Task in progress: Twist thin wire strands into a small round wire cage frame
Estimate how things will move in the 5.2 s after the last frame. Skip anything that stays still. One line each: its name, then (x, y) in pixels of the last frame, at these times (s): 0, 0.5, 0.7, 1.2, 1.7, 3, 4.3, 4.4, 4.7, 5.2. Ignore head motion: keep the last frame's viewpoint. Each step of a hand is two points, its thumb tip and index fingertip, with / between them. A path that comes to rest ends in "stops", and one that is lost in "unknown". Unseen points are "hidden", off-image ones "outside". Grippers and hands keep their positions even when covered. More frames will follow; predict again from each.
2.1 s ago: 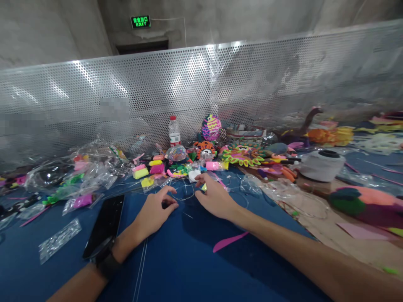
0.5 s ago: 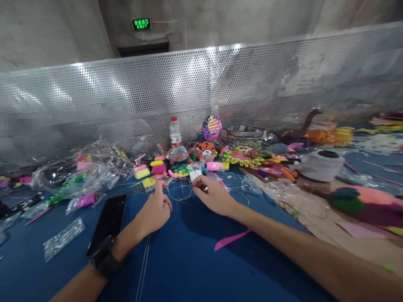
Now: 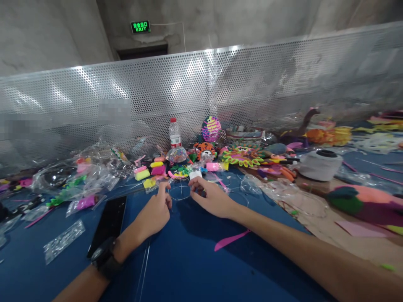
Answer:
round wire cage frame: (180, 189) (179, 191) (181, 196) (185, 199) (187, 198) (183, 213) (180, 206) (179, 205) (179, 193) (180, 192)
left hand: (163, 207)/(173, 190) (160, 199)/(166, 185) (161, 198)/(165, 180) (169, 204)/(172, 183) (176, 191)/(175, 188) (181, 195)/(181, 195) (156, 192)/(163, 190) (158, 192)/(164, 190) (166, 187)/(171, 184) (164, 206)/(169, 205)
right hand: (193, 193)/(189, 188) (194, 194)/(191, 196) (198, 196)/(192, 198) (201, 195)/(199, 192) (198, 190)/(194, 188) (187, 198)/(184, 197) (190, 193)/(190, 192) (189, 194)/(189, 191) (193, 185)/(192, 181) (194, 188)/(192, 186)

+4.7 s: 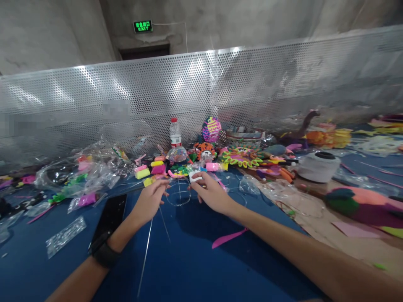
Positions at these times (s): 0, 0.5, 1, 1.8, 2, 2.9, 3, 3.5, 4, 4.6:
left hand: (166, 185)/(171, 183) (163, 204)/(168, 204) (177, 208)/(177, 208) (177, 201)/(180, 200) (177, 201)/(180, 202) (178, 202)/(179, 202) (178, 200)/(178, 201) (179, 192)/(174, 190) stops
right hand: (192, 184)/(191, 180) (193, 187)/(192, 185) (186, 201)/(181, 202) (185, 199)/(180, 198) (184, 199)/(180, 199) (185, 198)/(179, 199) (186, 197)/(179, 196) (183, 197)/(182, 196) (184, 195)/(180, 191) (185, 197)/(182, 195)

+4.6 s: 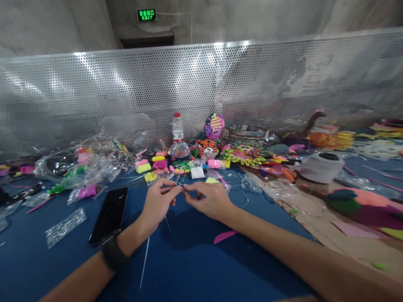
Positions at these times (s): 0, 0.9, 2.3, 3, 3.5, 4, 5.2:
left hand: (183, 186)/(176, 186) (182, 186)/(176, 185) (179, 186)/(181, 181) (180, 189)/(185, 190) stops
right hand: (187, 191)/(184, 190) (186, 193)/(183, 191) (189, 195)/(186, 194) (194, 186)/(195, 186) (190, 183)/(191, 188) (186, 186)/(188, 183) (185, 186)/(193, 180)

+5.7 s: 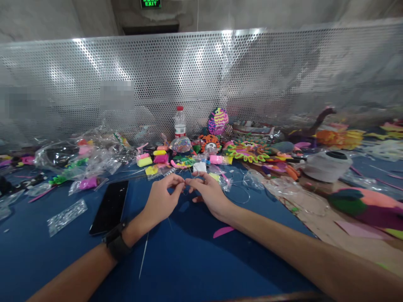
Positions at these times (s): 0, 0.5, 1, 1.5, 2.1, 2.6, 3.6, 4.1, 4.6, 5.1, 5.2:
left hand: (183, 183)/(186, 184) (182, 185)/(185, 187) (180, 183)/(183, 185) (183, 180)/(181, 181) (182, 183)/(184, 185) (178, 184)/(182, 183) (180, 185)/(184, 189) (187, 188)/(186, 187) (188, 194)/(186, 193) (187, 187)/(186, 191) (186, 186)/(186, 190)
right hand: (185, 179)/(192, 175) (184, 184)/(191, 176) (183, 185)/(190, 177) (183, 182)/(192, 177) (189, 175)/(200, 177) (189, 177)/(200, 179) (189, 177)/(200, 179) (185, 180)/(194, 178) (184, 181)/(192, 180) stops

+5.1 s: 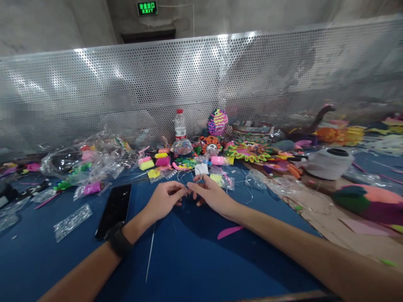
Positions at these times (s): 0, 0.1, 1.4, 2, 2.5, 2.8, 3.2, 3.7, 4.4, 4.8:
round wire cage frame: (187, 181) (187, 181) (187, 182) (188, 180) (189, 179) (188, 181) (188, 181) (189, 184) (191, 186) (192, 190)
left hand: (190, 189)/(189, 193) (189, 188)/(189, 192) (183, 185)/(183, 189) (187, 183)/(187, 183) (191, 187)/(189, 181) (182, 179)/(182, 174) (180, 176)/(181, 172) (186, 180)/(184, 175) (190, 181)/(189, 180) (191, 183)/(191, 185)
right hand: (186, 183)/(194, 181) (186, 185)/(194, 181) (186, 191)/(193, 182) (186, 188)/(194, 180) (187, 183)/(195, 180) (188, 185)/(196, 184) (193, 182)/(194, 168) (194, 183)/(189, 182) (197, 183)/(188, 182) (198, 187)/(184, 181)

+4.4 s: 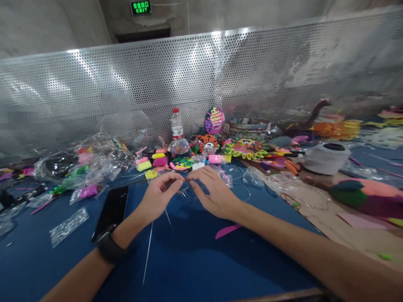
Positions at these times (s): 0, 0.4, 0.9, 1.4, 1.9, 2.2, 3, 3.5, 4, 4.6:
round wire cage frame: (188, 187) (188, 191) (188, 191) (187, 186) (184, 178) (183, 182) (185, 183) (186, 183) (187, 181) (186, 178)
left hand: (186, 181)/(185, 181) (186, 184)/(187, 186) (185, 182)/(186, 184) (179, 178)/(179, 180) (173, 173)/(171, 174) (178, 177)/(178, 179) (181, 176)/(185, 179) (181, 184)/(182, 184) (181, 183)/(184, 182) (179, 180)/(181, 183)
right hand: (193, 183)/(184, 183) (195, 188)/(179, 182) (196, 189)/(180, 185) (191, 182)/(188, 179) (200, 173)/(193, 176) (186, 184)/(191, 194) (190, 187)/(199, 196) (190, 185)/(202, 196) (191, 181)/(200, 195) (191, 181)/(204, 191)

